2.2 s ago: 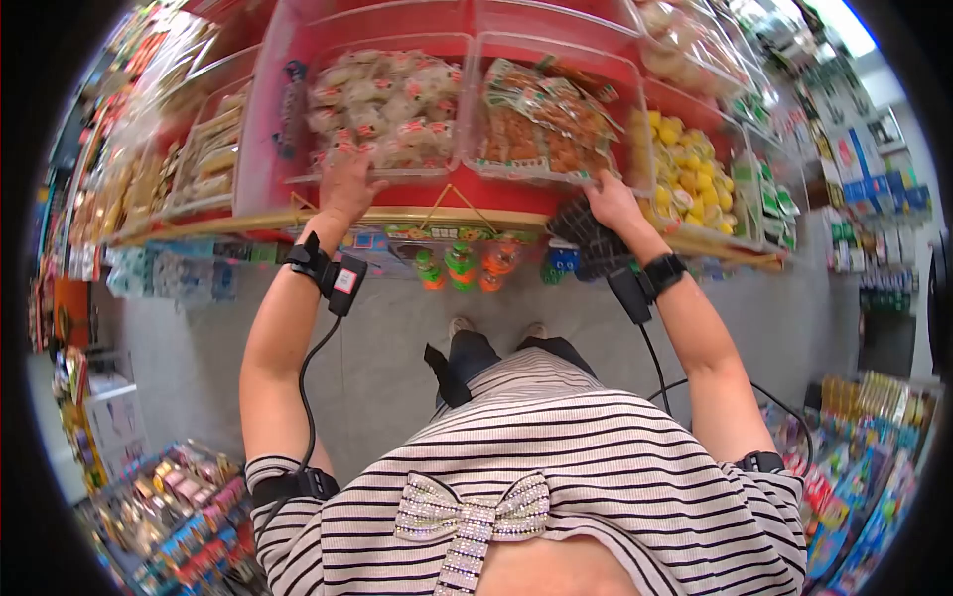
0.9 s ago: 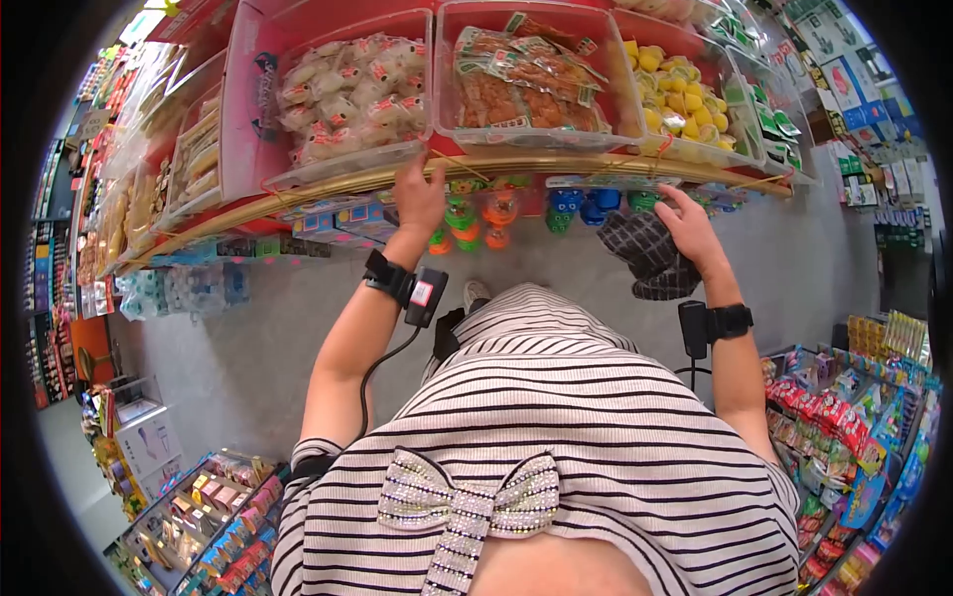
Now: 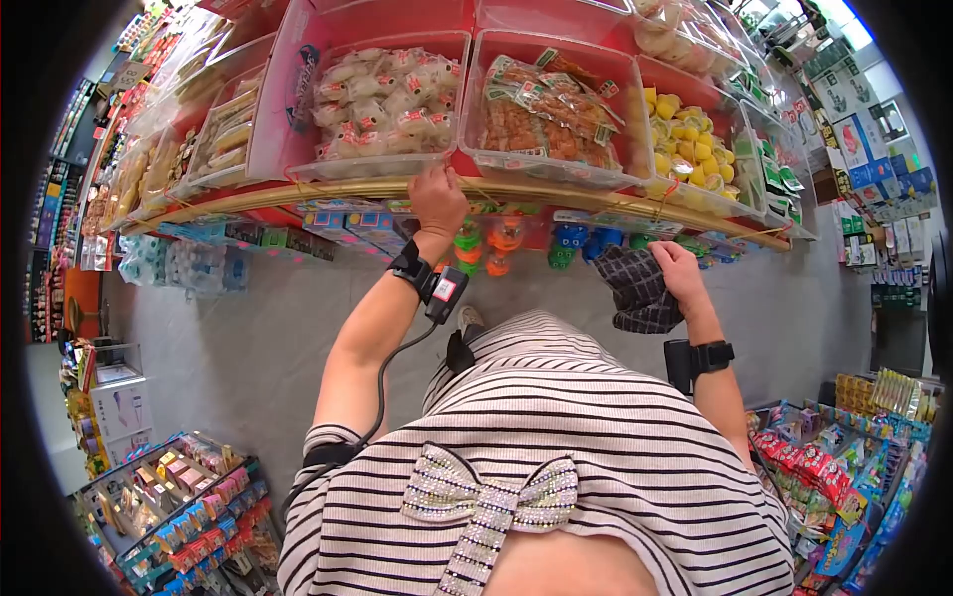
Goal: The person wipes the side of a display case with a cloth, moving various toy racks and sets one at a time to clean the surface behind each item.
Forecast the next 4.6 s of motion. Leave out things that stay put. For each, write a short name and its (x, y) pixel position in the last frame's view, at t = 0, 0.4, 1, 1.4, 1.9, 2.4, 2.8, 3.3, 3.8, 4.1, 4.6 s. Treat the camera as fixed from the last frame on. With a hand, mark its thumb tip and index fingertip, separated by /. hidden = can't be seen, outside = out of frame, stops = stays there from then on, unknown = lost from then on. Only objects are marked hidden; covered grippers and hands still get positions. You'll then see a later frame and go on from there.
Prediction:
dark checked cloth: (637, 288) (637, 291) (632, 292) (627, 297) (620, 281) (594, 300) (564, 292) (560, 327) (482, 370) (424, 436) (366, 380)
left hand: (453, 170)/(450, 169) (495, 166)/(489, 170) (510, 173)/(497, 180) (467, 203)/(460, 200) (308, 217)/(302, 221) (294, 176)/(294, 181) (315, 175)/(315, 180) (219, 174)/(218, 162) (227, 178)/(229, 172) (234, 187)/(235, 167) (173, 185)/(166, 173)
right hand: (654, 245)/(652, 247) (656, 252)/(650, 254) (648, 254)/(644, 256) (648, 256)/(637, 257) (639, 238)/(630, 235) (616, 253)/(608, 253) (582, 240)/(574, 243) (587, 294)/(577, 296) (514, 342)/(505, 339) (453, 415)/(445, 413) (385, 369)/(380, 368)

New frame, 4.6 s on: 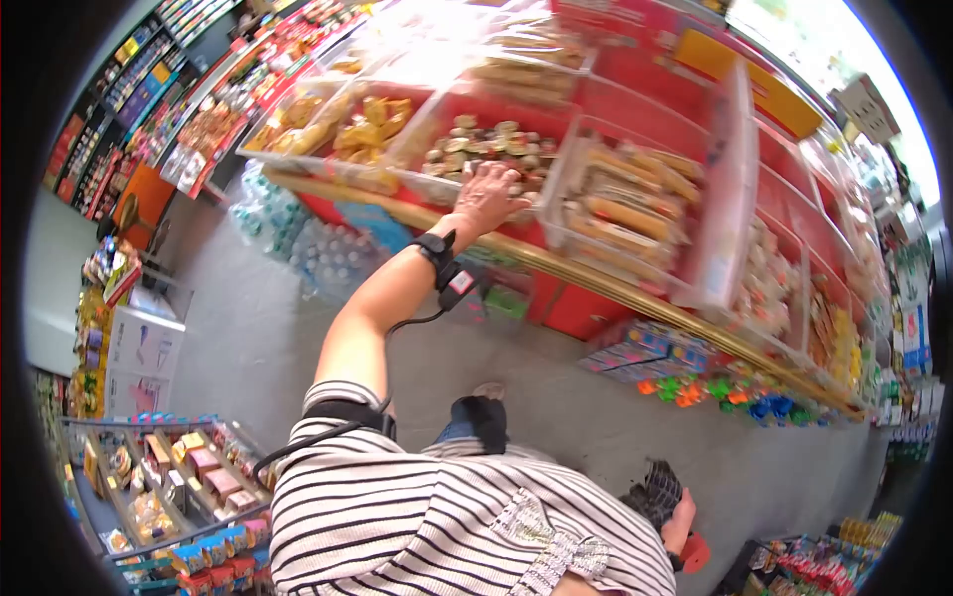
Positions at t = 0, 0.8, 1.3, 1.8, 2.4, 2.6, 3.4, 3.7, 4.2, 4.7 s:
dark checked cloth: (652, 495) (587, 410) (534, 373) (474, 308) (472, 353) (473, 362) (517, 503) (521, 519) (572, 584) (638, 591)
left hand: (527, 202)/(516, 174) (410, 158)/(405, 148) (355, 174)/(345, 164) (341, 174)/(340, 156) (281, 152)/(279, 155) (281, 156)/(286, 151) (374, 130)/(373, 126) (516, 305)/(515, 301) (651, 426)/(647, 420) (701, 447)/(697, 441)
right hand: (685, 489)/(673, 486) (629, 389)/(612, 389) (568, 360)/(550, 353) (511, 285)/(499, 286) (510, 348)/(499, 341) (511, 359)/(501, 352) (546, 525)/(542, 514) (539, 544)/(539, 532) outside/(586, 587) outside

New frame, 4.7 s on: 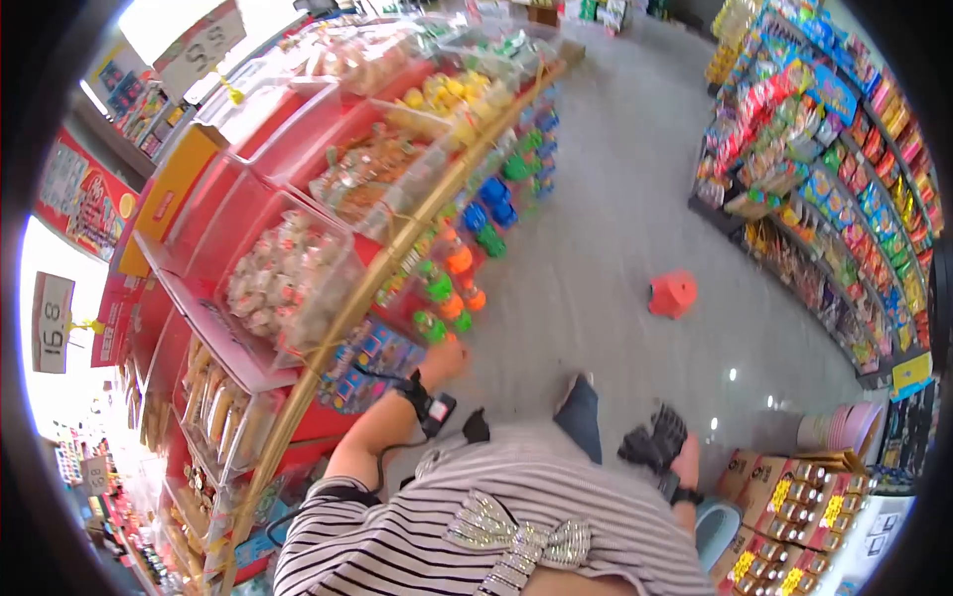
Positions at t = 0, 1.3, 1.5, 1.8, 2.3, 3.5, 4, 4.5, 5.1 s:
dark checked cloth: (654, 440) (720, 216) (716, 203) (721, 187) (701, 134) (567, 27) (530, 24) (511, 24) (466, 22)
left hand: (467, 357)/(463, 356) (553, 107)/(549, 109) (535, 57)/(532, 48) (533, 62)/(525, 65) (536, 68)/(532, 67) (549, 36)/(543, 39) (470, 17)/(463, 20) stops
right hand: (671, 449)/(679, 430) (740, 205)/(726, 205) (735, 191)/(723, 191) (736, 176)/(725, 176) (705, 121)/(699, 125) (557, 19)/(556, 23) (518, 18)/(519, 22) (498, 19)/(500, 23) (451, 18)/(457, 23)

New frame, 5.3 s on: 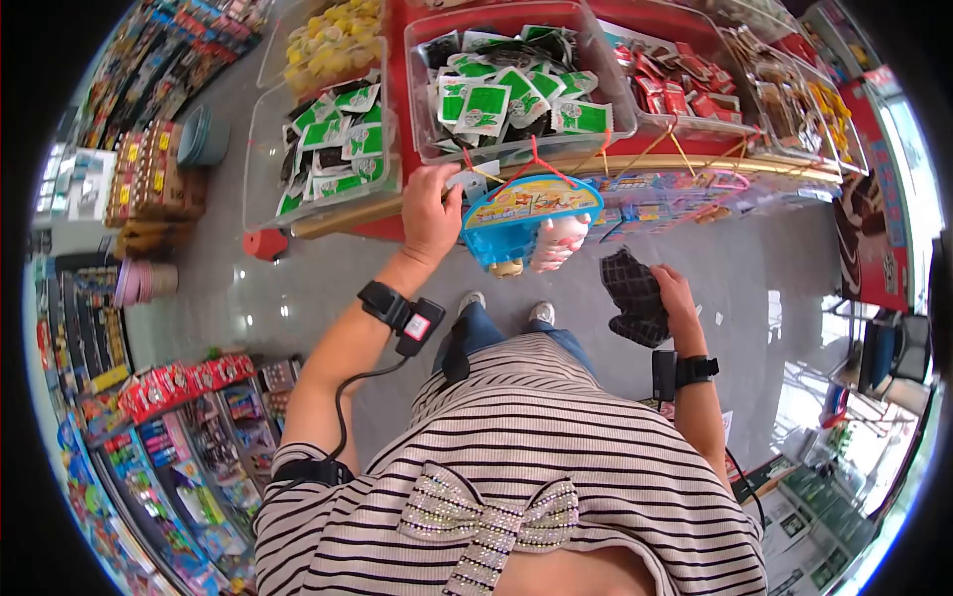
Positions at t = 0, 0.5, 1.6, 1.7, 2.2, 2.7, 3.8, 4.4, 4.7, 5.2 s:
dark checked cloth: (634, 298) (547, 223) (523, 302) (506, 315) (371, 357) (389, 313) (369, 236) (368, 236) (366, 237) (383, 276)
blue hanging rack of pig toys: (532, 222) (508, 247) (471, 265) (462, 270) (429, 275) (328, 319) (304, 308) (305, 302) (305, 307) (312, 313)
left hand: (459, 187)/(457, 172) (486, 186)/(478, 182) (493, 259)/(494, 249) (478, 274)/(480, 260) (355, 311)/(365, 299) (272, 316)/(278, 322) (261, 303)/(261, 313) (259, 303)/(261, 313) (257, 307)/(260, 317) (264, 319)/(265, 317)
right hand: (653, 269)/(646, 268) (537, 171)/(538, 158) (502, 257)/(503, 252) (486, 270)/(487, 267) (356, 308)/(363, 301) (397, 292)/(394, 295) (370, 229)/(380, 227) (372, 228)/(381, 226) (372, 229)/(380, 228) (388, 264)/(394, 259)

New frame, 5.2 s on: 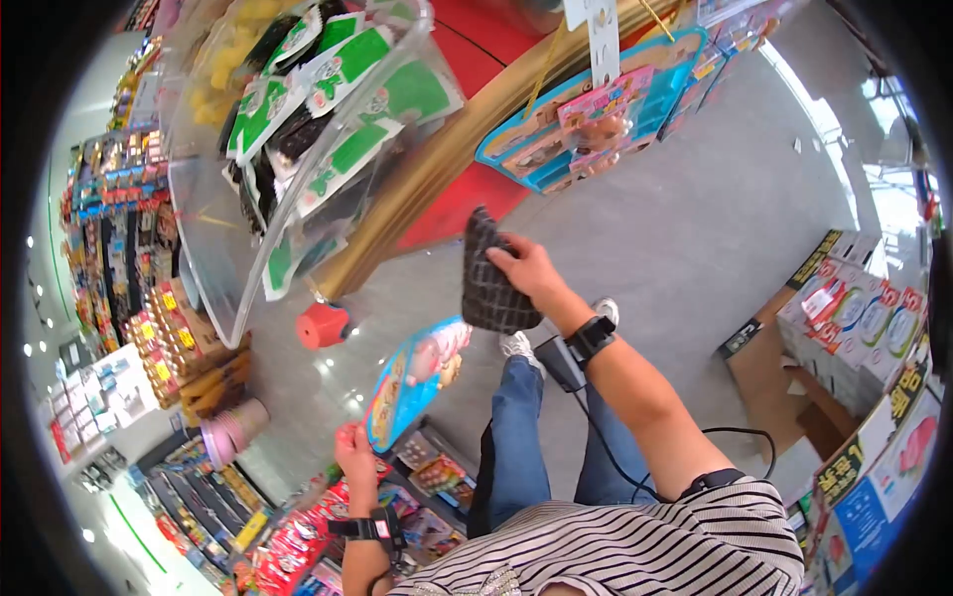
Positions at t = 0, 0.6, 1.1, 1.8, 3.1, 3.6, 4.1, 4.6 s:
dark checked cloth: (493, 277) (496, 284) (500, 276) (429, 244) (485, 199) (485, 200) (480, 193) (483, 208)
blue hanging rack of pig toys: (417, 378) (412, 351) (403, 350) (404, 350) (404, 338) stops
left hand: (358, 429)/(357, 425) (341, 403)/(328, 395) (319, 390)/(307, 383) stops
right hand: (492, 254)/(493, 245) (490, 275)/(485, 273) (508, 268)/(497, 267) (432, 246)/(413, 259) (490, 209)/(487, 195) (494, 207)/(495, 190) (490, 202)/(489, 187) (495, 214)/(491, 199)

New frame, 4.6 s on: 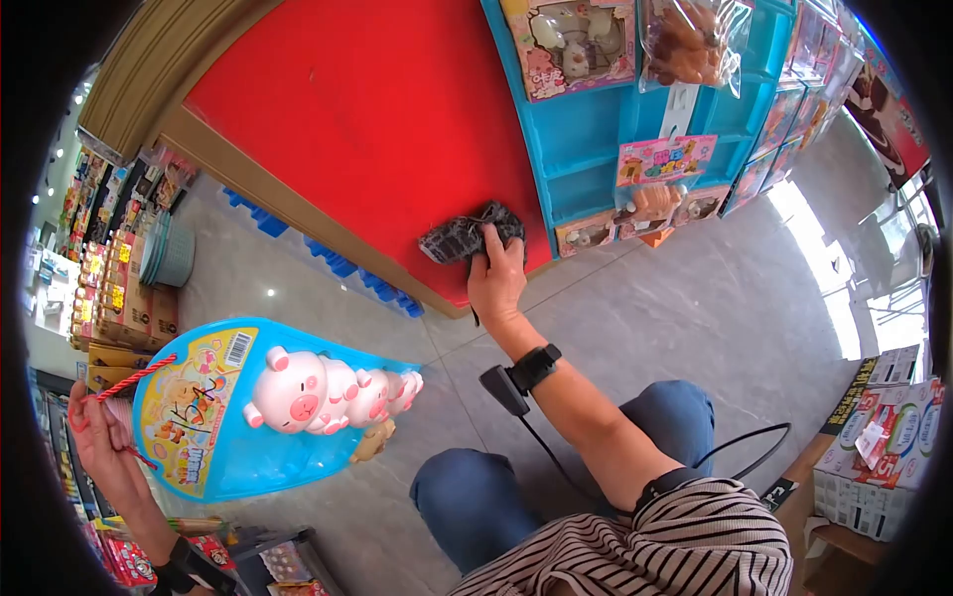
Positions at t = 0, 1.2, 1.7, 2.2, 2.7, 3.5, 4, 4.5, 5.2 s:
dark checked cloth: (471, 238) (301, 156) (441, 290) (490, 296) (534, 274) (451, 328) (395, 298) (205, 207) (231, 25)
blue hanging rack of pig toys: (268, 407) (254, 407) (255, 394) (271, 408) (269, 409) (275, 409) (249, 426) (208, 448) (235, 442)
left hand: (87, 399)/(82, 377) (92, 399)/(87, 374) (100, 408)/(93, 384) (92, 415)/(93, 399) (89, 415)/(94, 405) (95, 415)/(95, 399) (105, 408)/(98, 386) (100, 410)/(94, 392) (104, 415)/(98, 395)
right hand: (486, 256)/(488, 225) (286, 135)/(258, 82) (440, 308)/(424, 288) (496, 297)/(491, 285) (562, 244)/(574, 242) (457, 300)/(447, 304) (389, 240)/(382, 258) (199, 209)/(166, 198) unknown

